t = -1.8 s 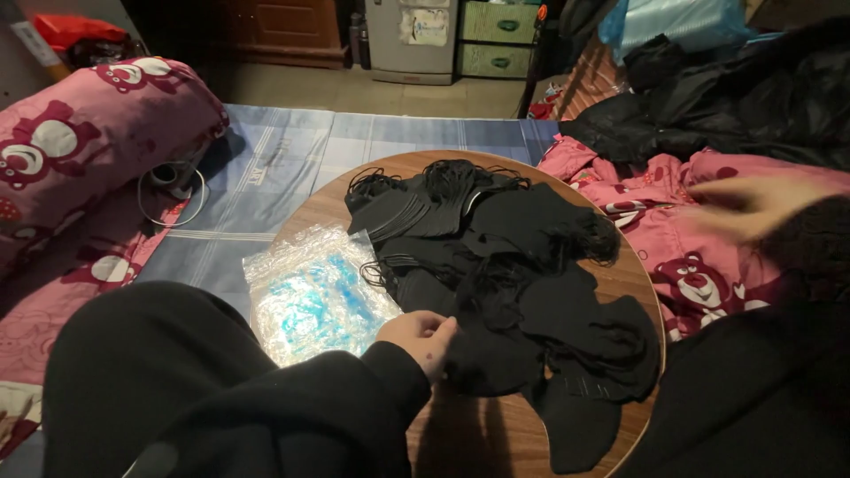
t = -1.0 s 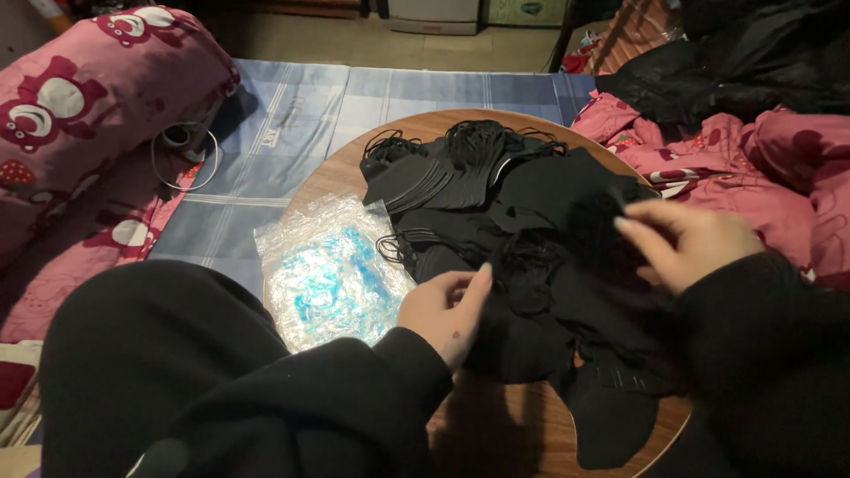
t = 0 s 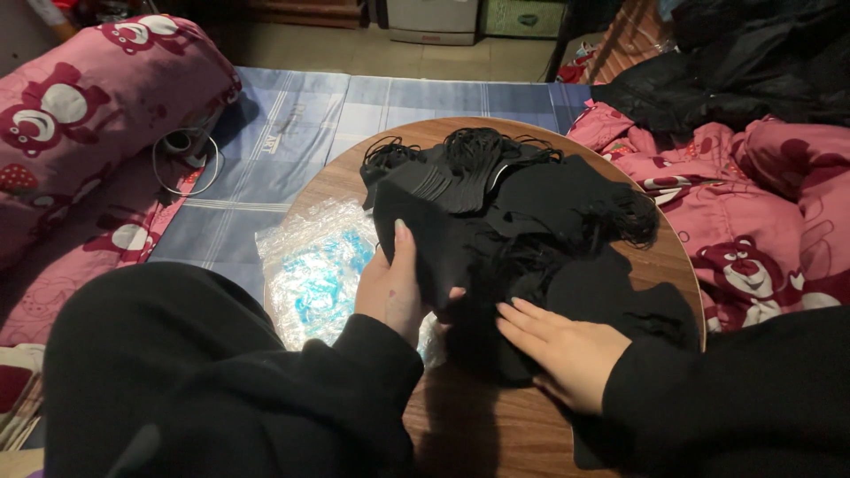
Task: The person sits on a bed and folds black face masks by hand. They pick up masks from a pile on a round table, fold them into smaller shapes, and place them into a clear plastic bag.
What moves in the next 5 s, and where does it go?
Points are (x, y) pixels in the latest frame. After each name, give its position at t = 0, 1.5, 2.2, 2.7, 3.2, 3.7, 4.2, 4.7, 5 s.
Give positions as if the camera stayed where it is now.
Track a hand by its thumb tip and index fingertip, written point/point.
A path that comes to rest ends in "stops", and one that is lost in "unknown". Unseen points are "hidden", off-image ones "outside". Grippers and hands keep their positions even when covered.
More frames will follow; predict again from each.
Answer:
stack of black face masks: (428, 246) (503, 284) (519, 298) (517, 301) (510, 299) (510, 313) (452, 261) (402, 244) (401, 246)
black face mask: (498, 339) (510, 280) (526, 296) (521, 301) hidden hidden hidden hidden hidden
left hand: (397, 219)/(434, 234) (481, 257)/(500, 279) (531, 262)/(538, 293) (514, 278)/(514, 302) (524, 283)/(517, 315) (514, 299)/(505, 318) (440, 230)/(427, 267) (377, 221)/(413, 256) (378, 224)/(405, 254)
right hand: (537, 384)/(501, 323) (536, 259)/(532, 223) (537, 246)/(539, 235) (528, 251)/(532, 243) (522, 265)/(525, 245) (502, 279)/(493, 234) (521, 283)/(519, 250) (493, 377)/(486, 303) (496, 346)/(491, 320)

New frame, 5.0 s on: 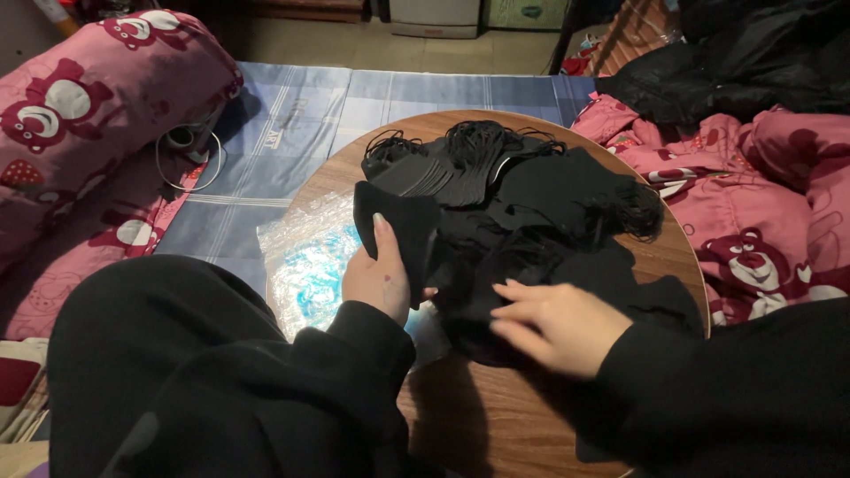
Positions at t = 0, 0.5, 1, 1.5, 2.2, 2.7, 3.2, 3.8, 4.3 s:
stack of black face masks: (401, 239) (465, 275) (493, 288) (500, 294) (512, 296) (514, 294) (520, 291) (522, 301) (505, 283)
black face mask: (489, 319) (489, 295) (514, 292) (511, 291) hidden hidden hidden hidden hidden
left hand: (377, 216)/(405, 247) (480, 236)/(479, 271) (505, 252)/(508, 293) (522, 266)/(521, 291) (512, 263)/(512, 296) (532, 270)/(529, 304) (534, 274)/(528, 308) (540, 274)/(540, 302) (511, 272)/(502, 305)
right hand: (497, 339)/(492, 313) (495, 282)/(476, 272) (506, 283)/(518, 228) (507, 281)/(525, 234) (519, 256)/(528, 238) (520, 262)/(536, 259) (539, 247)/(542, 240) (538, 259)/(549, 261) (509, 269)/(509, 216)

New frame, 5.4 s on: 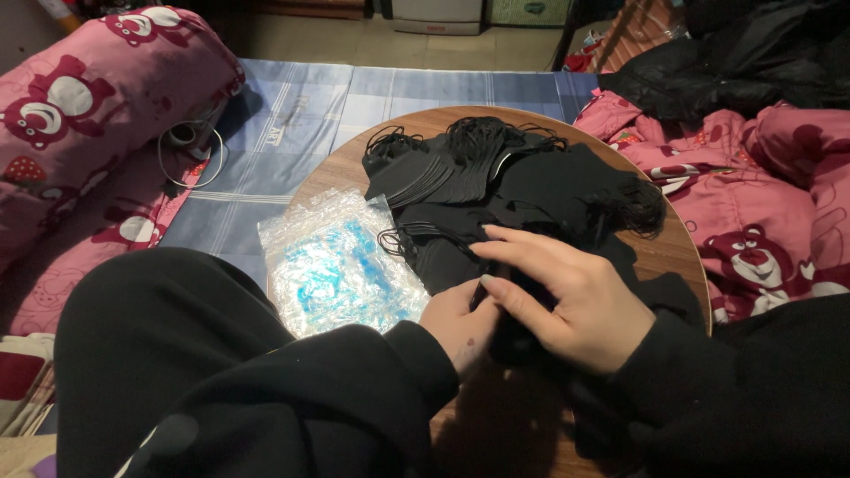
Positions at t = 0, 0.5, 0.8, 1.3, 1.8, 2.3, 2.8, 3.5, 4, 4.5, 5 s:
stack of black face masks: (507, 303) (452, 253) (467, 264) (475, 268) (494, 285) (499, 279) (502, 282) (504, 288) (504, 299) (478, 269) (488, 271)
black face mask: hidden (557, 187) (557, 187) (561, 197) (520, 256) (505, 275) hidden hidden hidden hidden hidden
left hand: (498, 282)/(504, 311) (437, 212)/(444, 270) (451, 222)/(451, 276) (456, 229)/(461, 278) (473, 232)/(509, 266) (542, 261)/(528, 272) (552, 267)/(529, 285) (534, 256)/(518, 292) (518, 302)/(514, 312) (473, 232)/(458, 275) (485, 228)/(476, 276)
right hand: (496, 286)/(479, 247) (536, 234)/(538, 217) (532, 246)/(552, 220) (581, 185)/(586, 173) (537, 244)/(541, 212) (523, 248)/(522, 225) (522, 249)/(518, 226) (528, 256)/(525, 232) (492, 289)/(476, 235) (525, 261)/(517, 226) (539, 243)/(550, 213)

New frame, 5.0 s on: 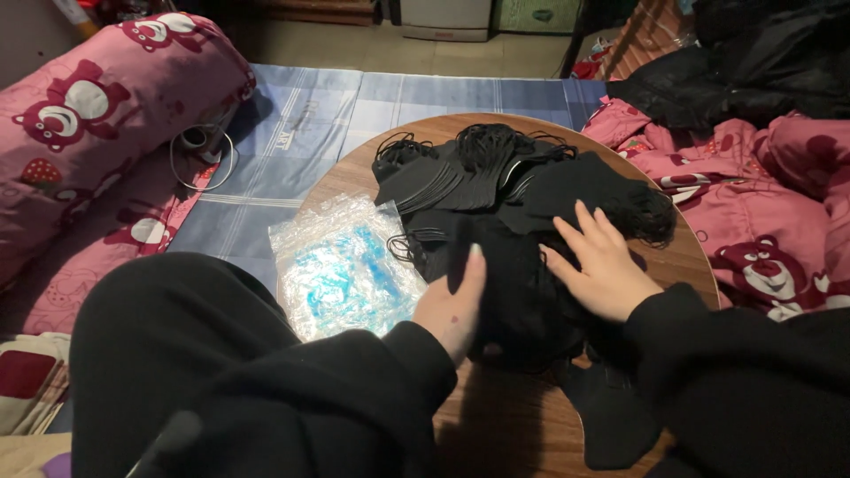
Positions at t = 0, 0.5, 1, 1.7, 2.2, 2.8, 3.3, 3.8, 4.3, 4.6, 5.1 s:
stack of black face masks: (497, 279) (505, 288) (498, 292) (513, 298) (513, 306) (472, 265) (479, 272) (482, 284) (508, 290) (514, 290) (515, 294)
black face mask: (568, 194) (596, 150) (519, 266) (517, 295) hidden hidden hidden hidden hidden hidden hidden
black face mask: hidden hidden hidden hidden (566, 197) (566, 197) (556, 196) (551, 209) (514, 273) (517, 288) hidden
left hand: (495, 237)/(484, 283) (491, 248)/(515, 295) (511, 238)/(518, 279) (547, 270)/(523, 301) (519, 310)/(519, 328) (442, 222)/(457, 284) (461, 224)/(468, 284) (459, 231)/(488, 282) (518, 249)/(529, 279) (523, 259)/(535, 283) (523, 266)/(532, 293)
right hand: (547, 251)/(559, 220) (625, 159)/(633, 135) (528, 261)/(526, 229) (522, 261)/(512, 240) (498, 303)/(474, 268) (541, 254)/(547, 232) (547, 246)/(563, 211) (593, 193)/(613, 168) (531, 255)/(522, 230) (530, 257)/(516, 236) (529, 258)/(516, 241)

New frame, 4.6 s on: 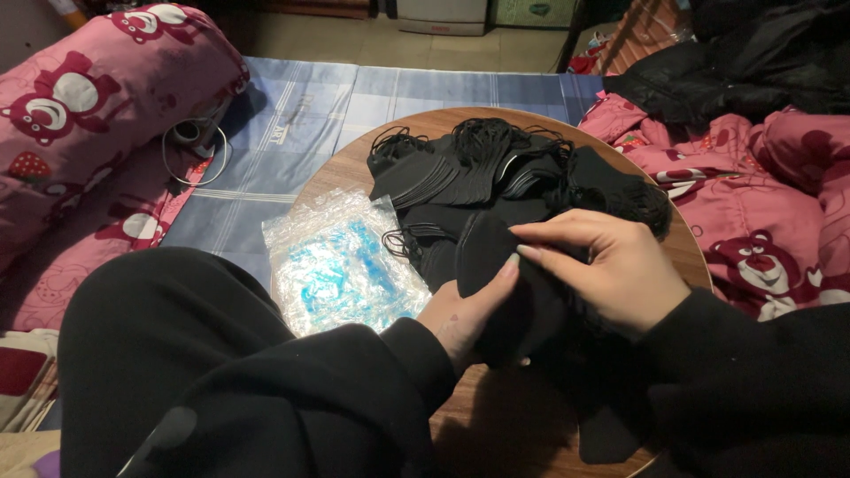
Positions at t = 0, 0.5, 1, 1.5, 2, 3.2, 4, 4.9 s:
stack of black face masks: (510, 287) (511, 291) (513, 299) (493, 274) (411, 236) (411, 239) (502, 280) (506, 290)
black face mask: hidden hidden hidden hidden (507, 330) (500, 302) (518, 273) hidden
left hand: (519, 255)/(532, 279) (520, 263)/(528, 289) (527, 311)/(526, 315) (478, 235)/(490, 266) (367, 202)/(399, 250) (365, 214)/(390, 262) (489, 232)/(518, 271) (521, 291)/(511, 319)
right hand: (526, 253)/(513, 232) (525, 254)/(512, 237) (499, 297)/(472, 248) (519, 282)/(512, 216) (504, 295)/(500, 262) (511, 308)/(501, 288) (522, 241)/(518, 212) (507, 264)/(495, 205)

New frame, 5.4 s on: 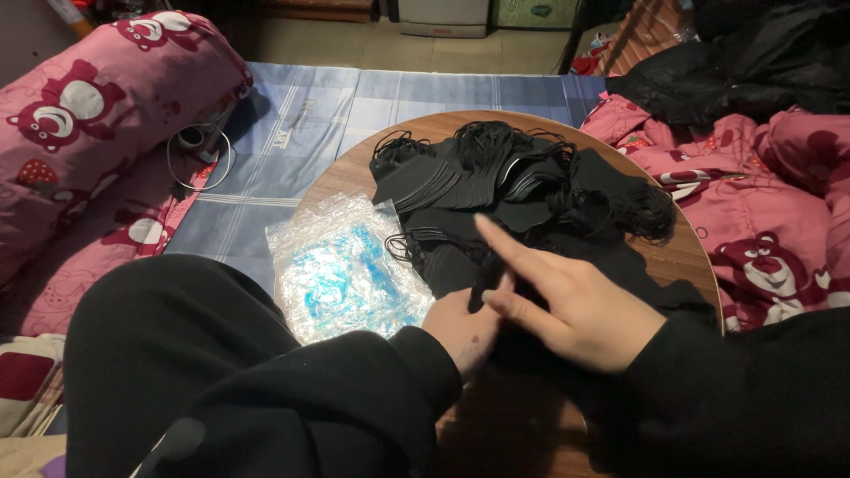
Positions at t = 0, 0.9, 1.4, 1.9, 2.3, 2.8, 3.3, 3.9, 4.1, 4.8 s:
stack of black face masks: (502, 299) (422, 243) (425, 244) (431, 248) (429, 246) (451, 250) (478, 273) (513, 291) stops
black face mask: hidden (501, 333) (498, 328) (498, 326) (508, 306) (557, 235) (528, 252) (519, 289) (519, 290) hidden
left hand: (512, 288)/(507, 324) (395, 203)/(426, 256) (405, 200)/(436, 255) (405, 200)/(436, 257) (409, 202)/(437, 258) (421, 214)/(472, 265) (506, 229)/(500, 262) (563, 283)/(538, 296) (565, 286)/(542, 299) (534, 294)/(520, 313)
right hand: (494, 301)/(477, 227) (513, 339)/(488, 283) (527, 362)/(483, 310) (519, 361)/(492, 309) (523, 302)/(510, 290) (584, 186)/(588, 194) (549, 217)/(555, 188) (522, 244)/(513, 222) (523, 242)/(513, 223) (510, 256)/(502, 212)

